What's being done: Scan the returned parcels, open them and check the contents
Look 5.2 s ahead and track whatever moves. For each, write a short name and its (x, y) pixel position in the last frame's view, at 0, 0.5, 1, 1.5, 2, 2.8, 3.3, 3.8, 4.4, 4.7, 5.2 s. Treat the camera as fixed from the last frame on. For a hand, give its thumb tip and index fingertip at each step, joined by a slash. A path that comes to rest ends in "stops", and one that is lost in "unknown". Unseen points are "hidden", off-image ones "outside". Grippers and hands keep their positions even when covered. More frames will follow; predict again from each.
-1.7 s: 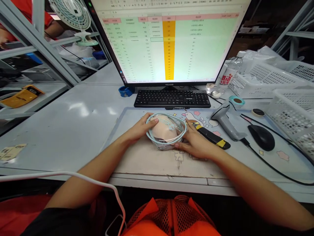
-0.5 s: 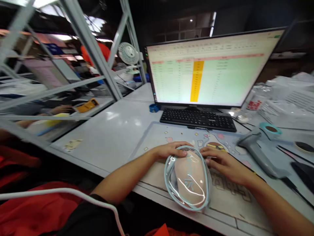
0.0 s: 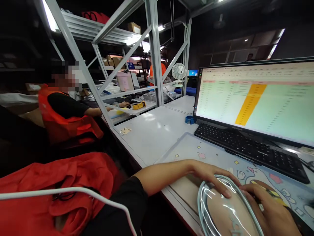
clear blue-trimmed pouch with pink eye mask: (228, 211) (221, 183) (223, 177) (219, 164) (211, 174) (203, 160) stops
left hand: (225, 202)/(241, 190) (228, 160)/(230, 160) (236, 209)/(249, 178) (228, 178)/(240, 170) (220, 197)/(239, 177) outside outside outside outside outside outside
right hand: (244, 192)/(241, 193) (256, 182)/(253, 187) (251, 180)/(250, 185) (243, 189)/(242, 193) (243, 184)/(245, 189) outside outside outside outside outside outside

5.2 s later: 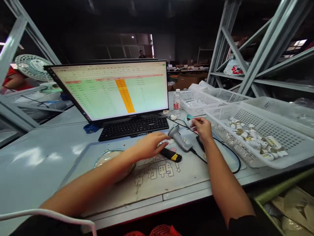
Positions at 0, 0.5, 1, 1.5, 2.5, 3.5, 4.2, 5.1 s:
small white label sticker: (190, 124) (143, 158) (141, 166) (141, 166) (141, 172) (139, 172) (139, 172) (133, 169)
black marker pen: (140, 135) (140, 135) (141, 135) (131, 145) (136, 156) (136, 157) (138, 156) (135, 151)
left hand: (167, 143)/(171, 141) (118, 169)/(122, 169) unknown
right hand: (191, 119)/(193, 121) (140, 157)/(140, 155) (143, 135)/(142, 134) (133, 148)/(134, 148) (129, 164)/(129, 164) (131, 166)/(130, 168) (134, 165)/(132, 167) (131, 160)/(130, 161)

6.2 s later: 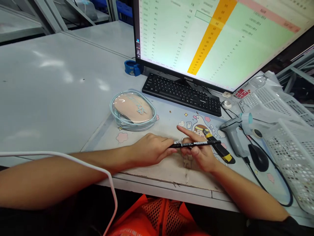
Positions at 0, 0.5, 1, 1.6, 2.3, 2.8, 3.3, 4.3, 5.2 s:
clear blue-trimmed pouch with pink eye mask: (133, 110) (133, 110) (138, 113) (157, 115) (166, 117) (164, 127) (160, 127) (158, 125) (166, 128)
small white label sticker: (179, 146) (180, 151) (178, 147) (177, 126) hidden hidden (156, 127) (159, 123) (165, 128)
black marker pen: (196, 144) (201, 132) (199, 134) stops
left hand: (177, 151)/(169, 150) (177, 149)/(166, 133) (137, 126)/(136, 101) (155, 118)/(148, 101) (171, 118)/(168, 112) (161, 130)/(162, 122) (160, 133)/(158, 112) (158, 128)/(155, 114) (167, 133)/(174, 106)
right hand: (188, 150)/(174, 128) (195, 116)/(197, 131) (179, 144)/(175, 142) (174, 122)/(175, 122) (172, 112)/(174, 114) (166, 117)/(172, 120) (161, 125)/(174, 125) (191, 132)/(190, 122) (196, 118)/(189, 114)

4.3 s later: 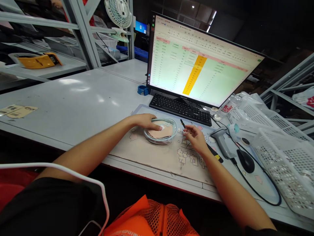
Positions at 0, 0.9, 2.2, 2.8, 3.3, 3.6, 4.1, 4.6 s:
clear blue-trimmed pouch with pink eye mask: (160, 130) (167, 129) (170, 114) (176, 137) (174, 131) (171, 119) (165, 129) (176, 144)
small white label sticker: (161, 127) (166, 129) (165, 112) (171, 138) (170, 130) (168, 121) (166, 127) (175, 141)
left hand: (161, 130)/(158, 121) (167, 130)/(172, 115) (168, 115)/(166, 110) (171, 140)/(176, 119) (171, 132)/(173, 118) (171, 120)/(168, 112) (168, 127)/(166, 119) (174, 111)/(171, 108)
right hand: (185, 133)/(184, 127) (187, 121)/(182, 119) (186, 113)/(184, 113) (193, 125)/(188, 123) (197, 121)/(195, 124) (185, 134)/(184, 137) (192, 142)/(189, 139) (237, 156)/(239, 149)

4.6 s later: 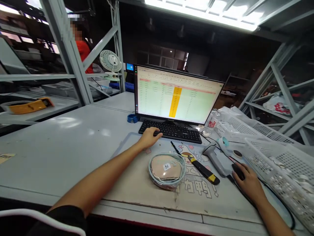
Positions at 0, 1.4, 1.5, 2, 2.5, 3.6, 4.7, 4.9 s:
left hand: (162, 135)/(160, 132) (157, 138)/(153, 129) stops

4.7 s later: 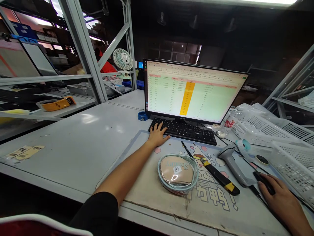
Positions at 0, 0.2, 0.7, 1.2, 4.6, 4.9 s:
clear blue-trimmed pouch with pink eye mask: (178, 173) (178, 173) (179, 172) (213, 202) hidden hidden
left hand: (170, 136)/(167, 128) (169, 136)/(167, 129) (178, 182)/(184, 146) outside/(240, 221) unknown
right hand: (259, 181)/(260, 175) (259, 181)/(259, 174) (262, 176)/(265, 169) (252, 226)/(250, 225) outside/(149, 232) (184, 179)/(179, 156)

